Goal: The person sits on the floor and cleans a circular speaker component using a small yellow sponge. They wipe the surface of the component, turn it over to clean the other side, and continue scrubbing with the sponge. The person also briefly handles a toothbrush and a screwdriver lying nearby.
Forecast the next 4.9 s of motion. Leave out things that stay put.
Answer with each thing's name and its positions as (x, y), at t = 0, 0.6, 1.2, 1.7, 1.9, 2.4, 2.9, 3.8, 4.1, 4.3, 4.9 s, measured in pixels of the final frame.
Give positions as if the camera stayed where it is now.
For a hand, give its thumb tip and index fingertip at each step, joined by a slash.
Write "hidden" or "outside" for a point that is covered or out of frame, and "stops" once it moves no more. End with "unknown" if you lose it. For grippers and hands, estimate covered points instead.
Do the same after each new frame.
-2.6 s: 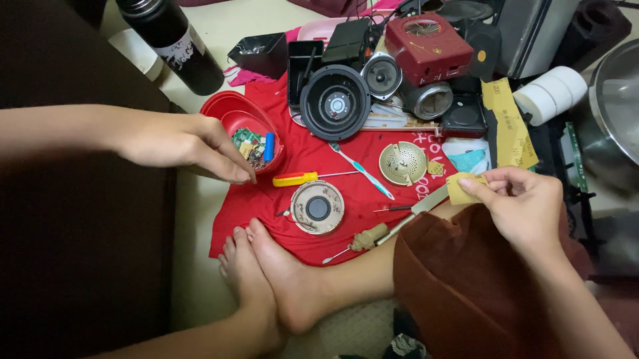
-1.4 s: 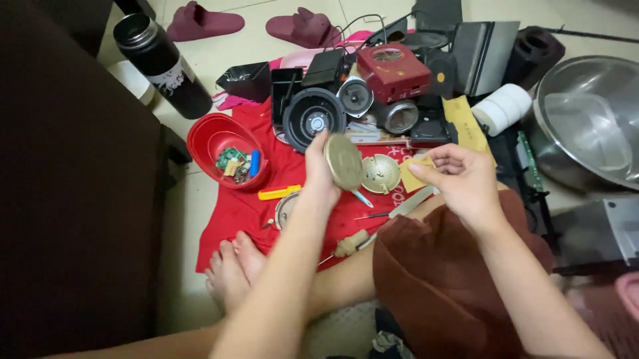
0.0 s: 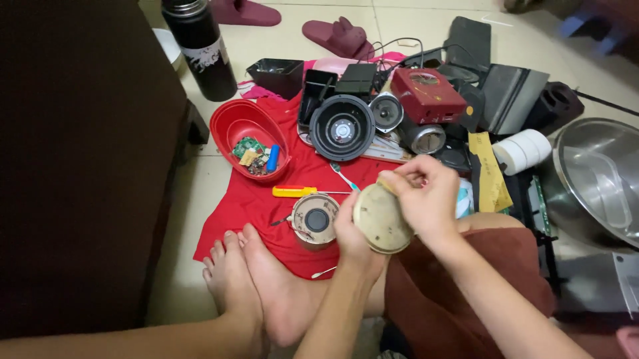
round beige speaker cover: (382, 218) (367, 219) (369, 205) (368, 206) (371, 209) (376, 209) (366, 210) (372, 211) (378, 209) (376, 207) (370, 203)
small yellow sponge piece: (387, 184) (356, 209) (366, 203) (361, 214) (370, 203) (381, 190) (359, 210) (368, 200) (378, 187) (364, 210) (364, 225)
left hand: (350, 196)/(377, 186) (347, 189)/(366, 182) (344, 174)/(366, 168) (343, 177)/(367, 172) (344, 179)/(366, 175) (348, 184)/(371, 179) (349, 186)/(370, 179) (347, 180)/(368, 178) (348, 186)/(370, 179) (349, 179)/(373, 175) (343, 178)/(366, 173)
right hand: (383, 177)/(392, 175) (354, 191)/(363, 187) (364, 189)/(371, 187) (352, 202)/(363, 199) (365, 189)/(373, 186) (378, 178)/(388, 177) (358, 196)/(365, 192) (365, 185)/(371, 184) (378, 173)/(381, 175) (356, 199)/(364, 197) (352, 211)/(361, 211)

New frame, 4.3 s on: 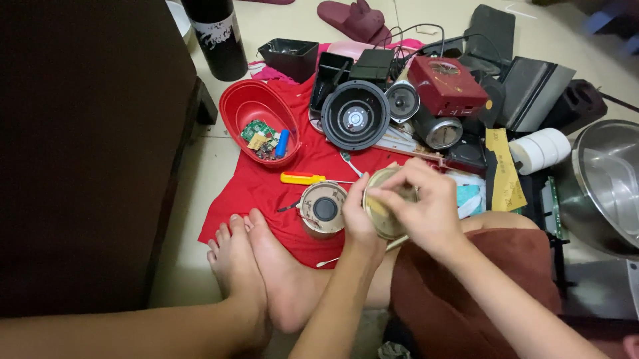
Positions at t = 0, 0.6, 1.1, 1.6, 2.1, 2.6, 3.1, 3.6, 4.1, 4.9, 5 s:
round beige speaker cover: (387, 202) (382, 198) (385, 200) (378, 199) (377, 194) (377, 192) (379, 196) (389, 200) stops
small yellow sponge piece: (376, 205) (376, 221) (392, 215) (392, 208) (397, 210) (388, 224) (389, 202) (413, 182) (389, 204) (373, 206) (385, 201)
left hand: (361, 172)/(386, 169) (355, 171)/(379, 167) (359, 170)/(382, 165) (349, 169)/(373, 164) (347, 168)/(370, 158) (340, 169)/(372, 154) (349, 170)/(371, 161) (359, 171)/(385, 160) (361, 168)/(384, 162) stops
right hand: (369, 193)/(378, 191) (364, 205)/(374, 206) (390, 208)/(397, 207) (387, 197)/(398, 197) (393, 197)/(403, 197) (379, 212)/(392, 208) (387, 189)/(398, 188) (408, 171)/(422, 170) (384, 191)/(398, 189) (387, 180)/(400, 179) (383, 187)/(392, 188)

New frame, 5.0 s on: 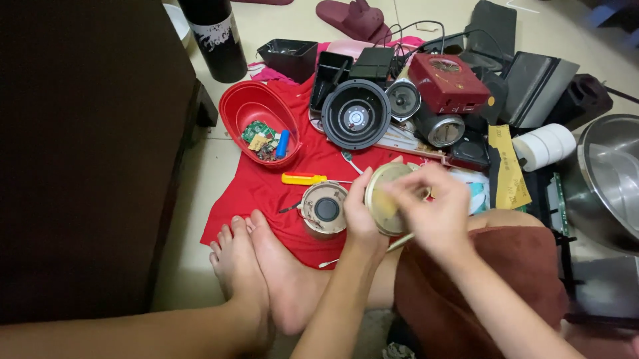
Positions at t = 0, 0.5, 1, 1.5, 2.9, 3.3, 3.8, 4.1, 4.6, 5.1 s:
round beige speaker cover: (390, 198) (366, 183) (306, 156) (314, 153) (290, 147) (366, 187) (375, 215) (380, 217) (383, 219) (387, 222)
small yellow sponge piece: (385, 201) (431, 204) (444, 244) (464, 265) (476, 228) (436, 214) (389, 234) (386, 234) (388, 239) (387, 244)
left hand: (365, 166)/(389, 162) (335, 159)/(362, 144) (257, 134)/(283, 112) (247, 141)/(278, 92) (230, 130)/(264, 98) (335, 160)/(361, 147) (356, 188)/(373, 183) (358, 191)/(375, 190) (365, 189)/(385, 190) (369, 193)/(392, 190)
right hand: (383, 188)/(392, 188) (432, 191)/(446, 194) (438, 233)/(455, 234) (464, 248)/(479, 252) (480, 211)/(486, 218) (432, 201)/(438, 203) (379, 227)/(388, 222) (381, 225)/(391, 219) (379, 230)/(391, 223) (380, 233)/(390, 223)

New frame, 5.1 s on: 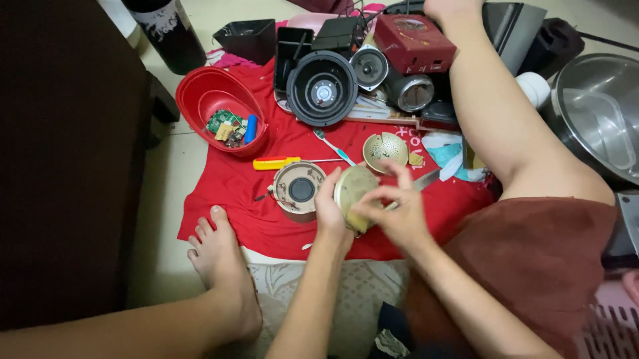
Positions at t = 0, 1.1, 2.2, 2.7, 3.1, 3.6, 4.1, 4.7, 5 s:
round beige speaker cover: (356, 196) (365, 204) (366, 207) (362, 203) (354, 202) (358, 188) (346, 176) (345, 185) (348, 181)
small yellow sponge piece: (357, 219) (366, 207) (373, 189) (370, 190) (351, 217) (356, 202) (350, 179) (346, 183) (351, 188)
left hand: (334, 167)/(360, 162) (353, 170)/(369, 176) (356, 176)/(368, 193) (353, 169)/(367, 185) (338, 170)/(345, 182) (342, 155)/(354, 167) (330, 145)/(342, 156) (324, 156)/(336, 164) (325, 152)/(340, 159)
right hand: (349, 209)/(359, 196) (361, 198)/(371, 190) (369, 179)/(378, 176) (367, 179)/(376, 176) (341, 211)/(352, 199) (349, 192)/(361, 183) (344, 169)/(356, 164) (339, 173)/(349, 167) (344, 179)/(354, 173)

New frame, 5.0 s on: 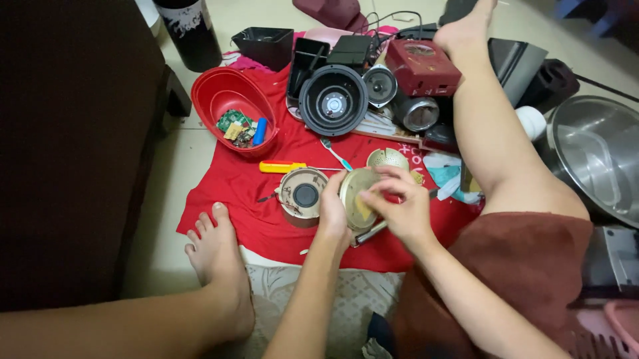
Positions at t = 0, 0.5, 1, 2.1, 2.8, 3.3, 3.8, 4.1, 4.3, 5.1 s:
round beige speaker cover: (360, 198) (349, 192) (347, 190) (350, 192) (353, 195) (351, 195) (353, 192) (361, 191) (370, 198) (363, 184)
small yellow sponge piece: (364, 205) (362, 215) (362, 220) (374, 204) (373, 210) (376, 209) (380, 207) (377, 192) (377, 199) (374, 179)
left hand: (341, 168)/(355, 177) (333, 159)/(353, 159) (328, 160)/(349, 158) (324, 166)/(347, 161) (330, 168)/(352, 161) (329, 167)/(349, 161) (326, 164)/(352, 157) (361, 171)/(362, 168) (376, 184)/(365, 174) (369, 169)/(352, 158)
right hand: (359, 196)/(368, 191) (356, 205)/(365, 197) (351, 210)/(362, 203) (367, 195)/(380, 189) (366, 200)/(377, 194) (369, 198)/(380, 194) (373, 195)/(384, 189) (377, 176)/(381, 173) (372, 172)/(367, 166) (501, 22)/(518, 25)

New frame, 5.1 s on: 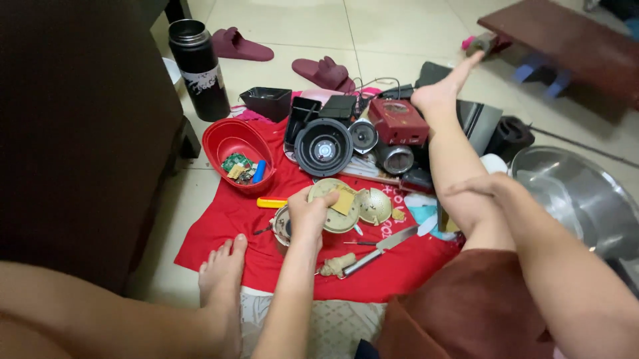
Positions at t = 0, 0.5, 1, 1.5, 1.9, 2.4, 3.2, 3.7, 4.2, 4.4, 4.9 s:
round beige speaker cover: (333, 205) (317, 186) (356, 157) (363, 193) (324, 207) (337, 261) (324, 243) (326, 241) (321, 235) stops
small yellow sponge piece: (342, 201) (325, 179) (365, 152) (372, 194) (332, 201) (342, 249) (333, 235) (338, 239) (336, 235) (336, 239) hidden
left hand: (337, 193)/(325, 185) (316, 174)/(302, 167) (358, 141)/(346, 130) (371, 183)/(363, 169) (322, 193)/(309, 188) (331, 245)/(318, 244) (305, 236)/(307, 232) (310, 233)/(316, 228) (304, 229)/(311, 224) (303, 226)/(308, 221) (299, 228)/(304, 222)
right hand: (429, 87)/(449, 88) (507, 19)/(461, 35) (414, 21)/(394, 6) (457, 296)/(430, 253) (377, 249)/(368, 231) (344, 252)/(345, 236) (336, 229)/(336, 229) (339, 226)/(349, 241) (337, 222)/(345, 237) (339, 223)/(347, 239) (333, 231)/(343, 245)

